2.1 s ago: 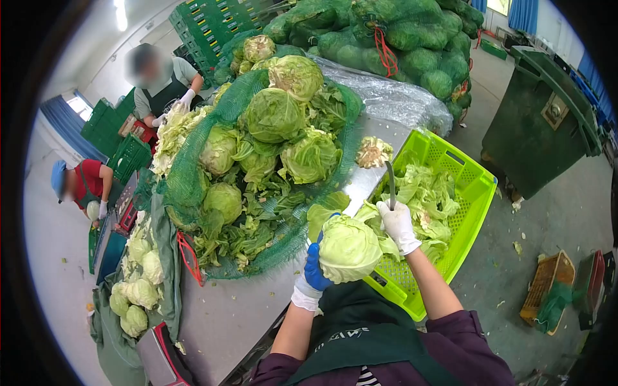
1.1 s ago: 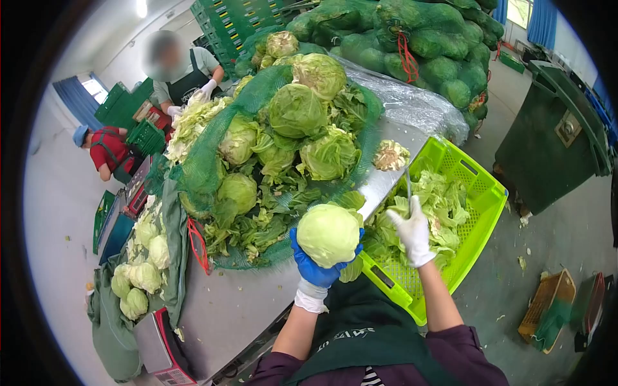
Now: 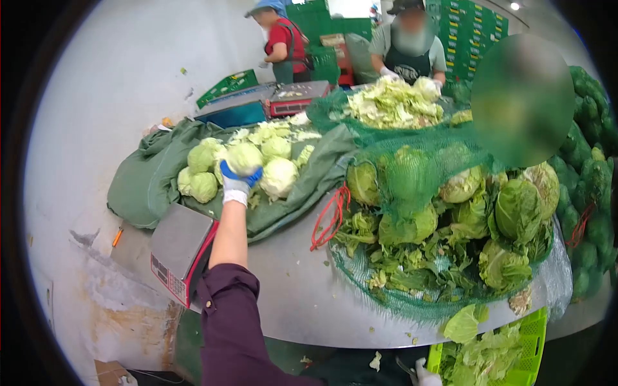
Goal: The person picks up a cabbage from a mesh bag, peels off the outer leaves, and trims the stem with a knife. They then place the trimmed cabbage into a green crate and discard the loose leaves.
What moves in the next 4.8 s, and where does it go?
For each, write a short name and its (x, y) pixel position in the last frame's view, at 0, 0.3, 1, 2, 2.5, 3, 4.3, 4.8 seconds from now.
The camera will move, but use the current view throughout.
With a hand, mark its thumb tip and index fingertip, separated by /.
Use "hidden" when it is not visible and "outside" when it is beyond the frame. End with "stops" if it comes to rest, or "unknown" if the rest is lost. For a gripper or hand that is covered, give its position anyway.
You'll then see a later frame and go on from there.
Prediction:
curved knife: (406, 369) (399, 352) (447, 356) (502, 330) (526, 315) (524, 306) (501, 348) (500, 337)
cabbage with ruffled leaves: (504, 265) (504, 265) (504, 265) (506, 263) (483, 283) (487, 293) (494, 340) (491, 326)
left hand: (232, 155)/(245, 146) (239, 150)/(247, 146) (377, 382)/(394, 368) (517, 290)/(529, 273) (474, 304)/(490, 283) (487, 320)/(508, 296) (504, 367)/(523, 337) (517, 331)/(522, 310)
right hand: (412, 372)/(418, 360) (404, 356)/(405, 352) (441, 365)/(447, 364) (515, 320)/(514, 317) (514, 323)/(513, 323) (514, 305)/(513, 307) (487, 367)/(491, 363) (486, 358)/(488, 356)

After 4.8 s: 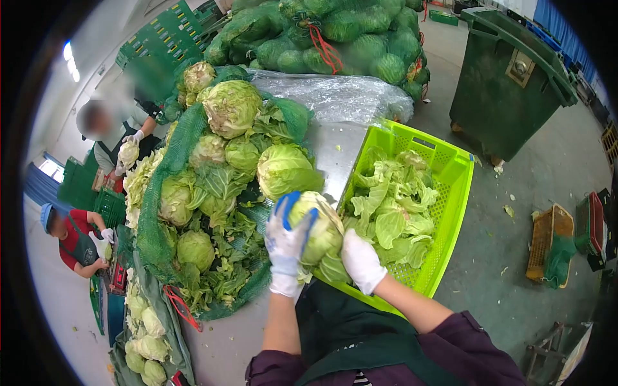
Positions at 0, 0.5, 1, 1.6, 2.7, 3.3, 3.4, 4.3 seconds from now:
curved knife: (333, 220) (340, 213) (346, 207) (323, 192) (317, 205) (314, 210) (312, 204) (356, 211)
cabbage with ruffled leaves: (311, 229) (313, 225) (302, 233) (296, 235) (304, 220) (307, 226) (308, 226) (299, 255)
left hand: (314, 213)/(295, 197) (327, 212)/(301, 194) (308, 227)/(281, 212) (281, 237)/(265, 211) (301, 215)/(278, 200) (314, 220)/(286, 192) (318, 217)/(288, 192) (294, 267)/(267, 244)
right hand: (349, 244)/(349, 241) (360, 240)/(361, 238) (340, 225)/(338, 231) (331, 215)/(328, 197) (323, 212)/(334, 201) (321, 219)/(338, 203) (321, 212)/(336, 201) (344, 220)/(354, 210)

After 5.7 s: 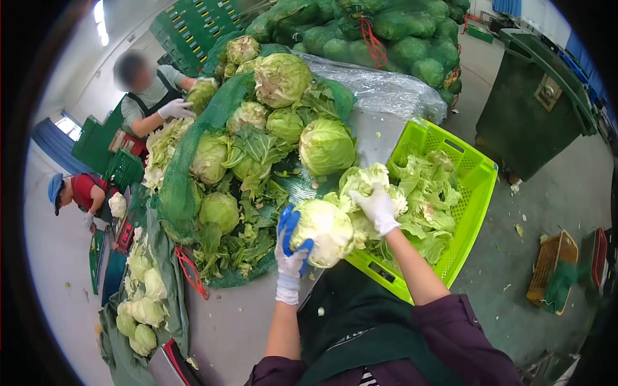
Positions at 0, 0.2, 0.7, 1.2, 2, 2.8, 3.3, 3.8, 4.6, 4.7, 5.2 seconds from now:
curved knife: hidden (364, 205) (356, 178) (368, 209) (348, 202) (360, 179) (373, 191) (369, 177) (360, 175) (361, 175) (367, 176)
cabbage with ruffled leaves: (322, 233) (309, 224) (337, 215) (348, 216) (340, 218) (344, 212) (341, 209) (348, 206) (348, 219) (349, 222) (319, 220)
left hand: (312, 241)/(297, 215) (285, 227)/(278, 210) (322, 207)/(320, 190) (350, 203)/(336, 188) (334, 206)/(328, 188) (342, 202)/(334, 181) (342, 201)/(334, 188) (346, 197)/(337, 184) (368, 233)/(344, 196) (367, 237)/(343, 200) (321, 233)/(284, 210)
right hand: (352, 192)/(370, 190) (342, 226)/(362, 210) (351, 216)/(349, 195) (371, 216)/(387, 205) (362, 221)/(373, 191) (362, 197)/(373, 183) (372, 201)/(382, 192) (374, 194)/(380, 194) (346, 194)/(358, 189) (347, 189)/(361, 181) (403, 191)/(435, 176)

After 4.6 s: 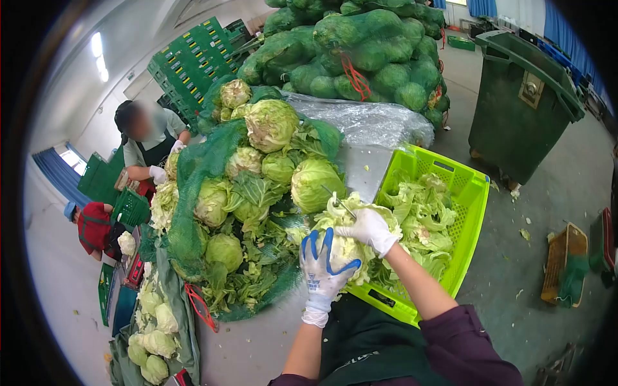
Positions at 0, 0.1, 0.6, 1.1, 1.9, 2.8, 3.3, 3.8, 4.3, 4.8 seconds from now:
curved knife: (348, 210) (349, 210) (357, 210) (363, 209) (349, 227) (339, 229) (362, 223) (394, 216) hidden hidden
cabbage with ruffled leaves: (337, 253) (338, 255) (313, 256) (306, 252) (329, 236) (306, 262) (290, 252) (284, 266) (180, 328) (140, 324)
left hand: (358, 264)/(332, 232) (357, 267)/(330, 236) (316, 267)/(281, 248) (298, 258)/(277, 235) (336, 230)/(322, 211) (306, 279)/(279, 251) (261, 268)/(275, 246) (277, 281)/(295, 256) (177, 347)/(179, 321) (139, 338)/(139, 327)
right hand: (336, 230)/(348, 223) (338, 224)/(351, 215) (390, 220)/(421, 202) (360, 231)/(363, 230) (351, 234)/(360, 226) (342, 243)/(346, 229) (372, 233)/(397, 211) (370, 238)/(368, 241) (403, 213)/(408, 198) (437, 200)/(436, 191)

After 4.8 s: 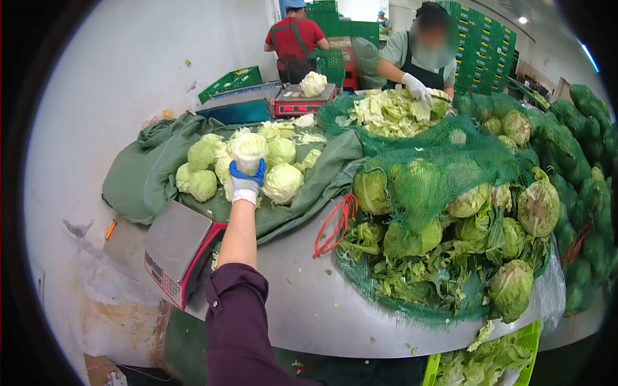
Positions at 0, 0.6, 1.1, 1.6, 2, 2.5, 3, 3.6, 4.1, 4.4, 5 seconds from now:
curved knife: hidden outside (514, 363) (527, 343) (535, 326) (509, 344) (496, 364) (496, 359) (496, 355) (496, 353) (503, 343)
large green cabbage: (511, 289) (511, 289) (511, 289) (514, 295) (508, 316) (482, 339) (492, 350) (484, 342) (490, 344) (490, 346) (482, 331)
left hand: (230, 157)/(242, 150) (344, 191)/(365, 184) (495, 300)/(496, 290) (517, 303)/(525, 275) (520, 313)/(524, 293) (494, 348)/(511, 318) (500, 375)/(519, 352) (515, 334)/(516, 318) (519, 347)/(522, 331) (520, 344)/(522, 330) (510, 327)/(511, 307)
right hand: (504, 370)/(511, 365) outside (503, 370)/(496, 377) (513, 350)/(507, 352) (529, 327)/(518, 333) (503, 343)/(502, 344) (480, 379)/(483, 381) (492, 366)/(492, 364) (489, 371)/(488, 372) (485, 367)/(483, 367) (490, 346)/(497, 343)

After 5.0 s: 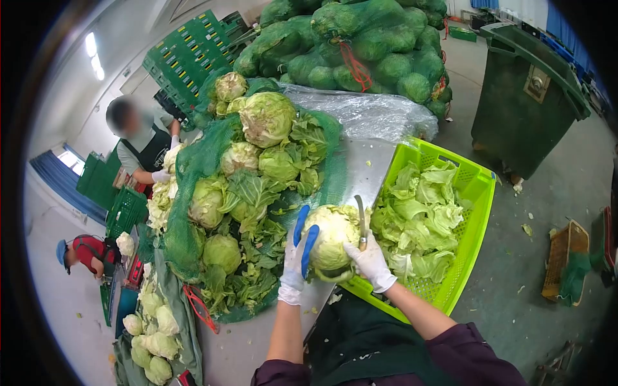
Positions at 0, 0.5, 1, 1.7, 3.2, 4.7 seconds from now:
curved knife: (362, 220) (379, 208) (369, 192) (363, 221) (385, 194) (362, 213)
large green cabbage: (333, 239) (349, 218) (348, 218) (338, 235) (336, 233) (330, 247)
left hand: (312, 228)/(306, 210) (348, 223)/(323, 194) (353, 223)/(331, 194) (344, 240)/(331, 209) (330, 230)/(315, 212) (325, 251)/(306, 224)
right hand: (346, 242)/(362, 224) (368, 226)/(382, 202) (365, 206)/(368, 194) (351, 235)/(367, 221) (378, 207)/(384, 207) (359, 234)/(367, 216)

